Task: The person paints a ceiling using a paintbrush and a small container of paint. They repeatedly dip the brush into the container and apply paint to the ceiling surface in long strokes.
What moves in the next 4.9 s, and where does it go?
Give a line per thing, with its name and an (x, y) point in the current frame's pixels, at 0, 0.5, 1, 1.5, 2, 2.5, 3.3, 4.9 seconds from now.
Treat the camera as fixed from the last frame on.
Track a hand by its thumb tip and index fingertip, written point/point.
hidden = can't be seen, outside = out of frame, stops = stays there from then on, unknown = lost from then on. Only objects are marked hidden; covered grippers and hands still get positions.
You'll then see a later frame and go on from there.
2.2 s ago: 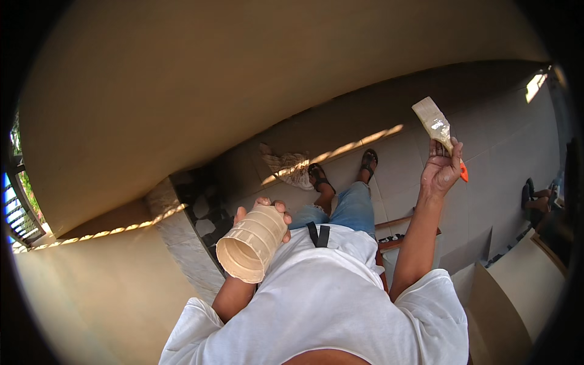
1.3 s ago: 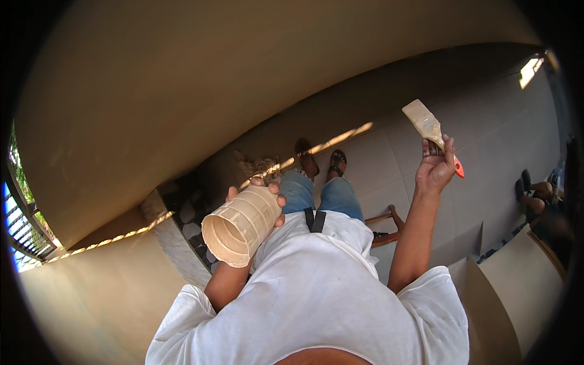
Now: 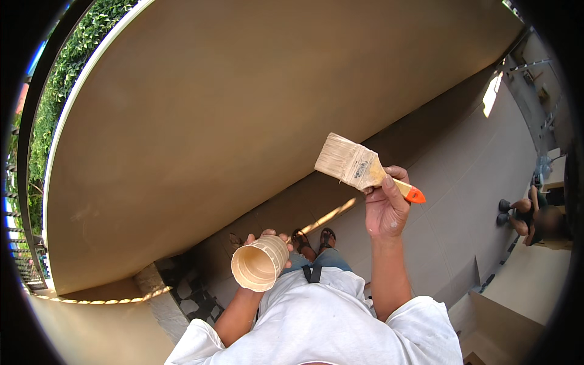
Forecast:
beige plastic paint cup: (259, 263) (306, 227) (359, 225) (366, 224) (362, 224) (347, 214) (350, 219) (337, 235)
paintbrush with orange-tipped handle: (370, 172) (361, 233) (401, 238) (398, 230) (386, 226) (377, 218) (397, 207) (369, 99)
left hand: (250, 237)/(273, 234) (283, 207)/(301, 207) (334, 209)/(354, 206) (342, 205)/(359, 204) (336, 202)/(353, 201) (318, 196)/(336, 194) (327, 197)/(346, 196) (316, 207)/(336, 198)
right hand: (391, 180)/(393, 172) (378, 236)/(390, 223) (385, 238)/(392, 233) (386, 230)/(393, 229) (374, 228)/(381, 227) (368, 219)/(373, 215) (433, 196)/(422, 192) (387, 109)/(377, 108)

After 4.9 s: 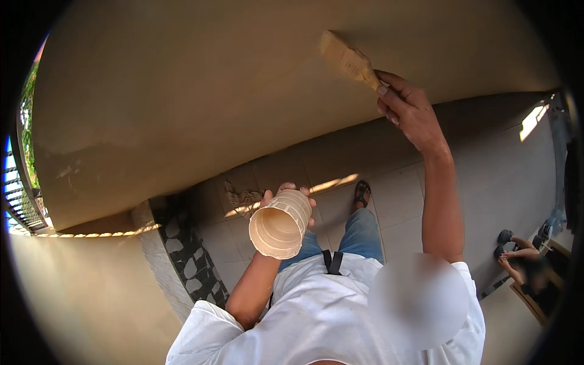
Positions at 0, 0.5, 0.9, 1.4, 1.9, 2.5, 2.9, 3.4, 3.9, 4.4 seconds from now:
beige plastic paint cup: (280, 224) (269, 248) (212, 253) (216, 251) (257, 248) (244, 251) (240, 249) (267, 237) (234, 241) (251, 246)
paintbrush with orange-tipped handle: (362, 69) (337, 63) (324, 81) (271, 85) (463, 47) (332, 56) (415, 53) (449, 47) (406, 37) (445, 25)
left hand: (266, 187)/(291, 182) (252, 217)/(278, 208) (200, 224)/(222, 217) (205, 219)/(229, 214) (243, 212)/(272, 207) (231, 217)/(260, 212) (226, 214)/(254, 209) (255, 199)/(287, 196) (221, 208)/(248, 205) (240, 209)/(270, 205)
right hand: (383, 88)/(372, 83) (328, 86)/(340, 63) (332, 101)/(329, 80) (269, 104)/(280, 74) (478, 57)/(464, 45) (322, 79)/(335, 52) (428, 65)/(416, 52) (446, 50)/(447, 42) (425, 51)/(407, 34) (439, 23)/(440, 16)

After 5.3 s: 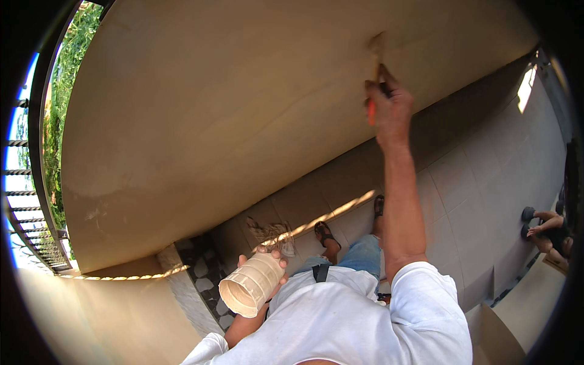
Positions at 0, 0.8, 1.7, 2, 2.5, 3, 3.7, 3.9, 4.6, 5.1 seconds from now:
beige plastic paint cup: (252, 285) (281, 267) (337, 252) (339, 246) (341, 242) (330, 234) (427, 222) (423, 222) (382, 234) (360, 252)
paintbrush with orange-tipped handle: (376, 76) (476, 53) (489, 48) (440, 28) (444, 48) (454, 36) (485, 33) (497, 37) (476, 19) (424, 9)
left hand: (239, 257)/(260, 251) (266, 235)/(295, 227) (317, 217)/(351, 207) (322, 209)/(354, 200) (324, 204)/(357, 198) (314, 198)/(344, 191) (404, 190)/(429, 176) (399, 189)/(426, 173) (359, 198)/(391, 187) (337, 219)/(370, 205)
right hand: (367, 84)/(378, 65) (479, 60)/(473, 51) (491, 51)/(485, 46) (432, 30)/(431, 27) (456, 59)/(443, 46) (447, 47)/(450, 46) (493, 41)/(484, 32) (495, 41)/(490, 40) (485, 24)/(477, 20) (414, 14)/(423, 8)

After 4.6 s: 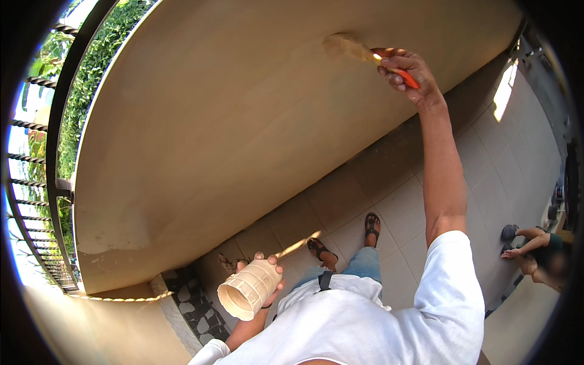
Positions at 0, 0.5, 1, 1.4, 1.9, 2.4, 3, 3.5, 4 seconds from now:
beige plastic paint cup: (249, 289) (239, 298) (240, 297) (248, 302) (229, 294) (243, 295) (234, 297) (260, 290) (259, 290)
paintbrush with orange-tipped handle: (372, 57) (293, 80) (321, 75) (349, 51) (264, 121) (323, 63) (365, 50) (269, 115) (410, 59)
left hand: (237, 264)/(258, 258) (227, 275)/(246, 268) (228, 273)/(247, 267) (233, 280)/(251, 272) (218, 271)/(235, 264) (231, 272)/(251, 264) (222, 271)/(241, 265) (246, 265)/(266, 257) (245, 266)/(263, 259)
right hand: (384, 60)/(376, 56) (275, 97)/(297, 76) (335, 75)/(326, 71) (345, 60)/(347, 45) (274, 127)/(265, 114) (317, 74)/(318, 76) (384, 51)/(372, 48) (262, 138)/(270, 114) (420, 66)/(411, 54)

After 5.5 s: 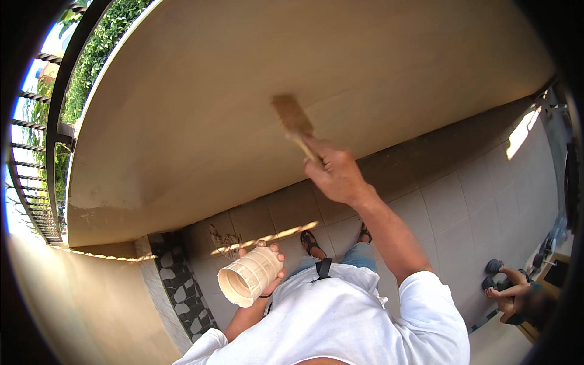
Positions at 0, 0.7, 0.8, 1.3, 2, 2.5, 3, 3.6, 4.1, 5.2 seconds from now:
beige plastic paint cup: (250, 276) (244, 278) (243, 278) (245, 279) (243, 278) (243, 279) (248, 278) (253, 278) (258, 278) (279, 259)
paintbrush with orange-tipped handle: (300, 137) (342, 119) (392, 80) (293, 122) (302, 101) (392, 65) (256, 169) (241, 151) (227, 117) (359, 177)
left hand: (239, 251)/(259, 246) (233, 254)/(251, 248) (232, 254)/(250, 249) (235, 255)/(254, 249) (233, 254)/(251, 250) (232, 256)/(249, 251) (235, 258)/(249, 252) (238, 259)/(250, 253) (242, 263)/(252, 255) (262, 239)/(280, 231)
right hand: (308, 161)/(304, 135) (350, 130)/(340, 114) (408, 88)/(396, 73) (292, 148)/(295, 118) (297, 127)/(304, 95) (397, 78)/(397, 57) (264, 184)/(261, 166) (243, 172)/(240, 149) (226, 131)/(229, 103) (357, 204)/(353, 180)

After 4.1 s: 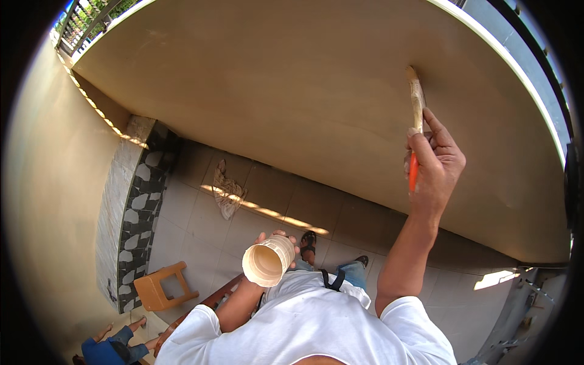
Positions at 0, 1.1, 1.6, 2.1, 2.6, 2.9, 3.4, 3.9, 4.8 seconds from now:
beige plastic paint cup: (268, 260) (317, 262) (312, 268) (257, 232) (275, 231) (273, 233) (277, 230) (281, 232) (254, 232)
paintbrush with orange-tipped handle: (417, 123) (423, 242) (434, 220) (490, 109) (410, 110) (541, 131) (492, 133) (366, 128) (465, 103)
left hand: (261, 234)/(280, 235) (314, 233)/(339, 239) (306, 240)/(331, 242) (250, 202)/(274, 203) (269, 203)/(295, 203) (269, 205)/(293, 206) (272, 201)/(297, 202) (275, 204)/(299, 204) (246, 205)/(266, 205)
right hand: (412, 135)/(423, 113) (409, 260)/(416, 239) (451, 219)/(441, 219) (485, 114)/(492, 104) (411, 114)/(413, 102) (537, 127)/(539, 125) (485, 131)/(490, 128) (364, 136)/(359, 126) (450, 103)/(453, 97)

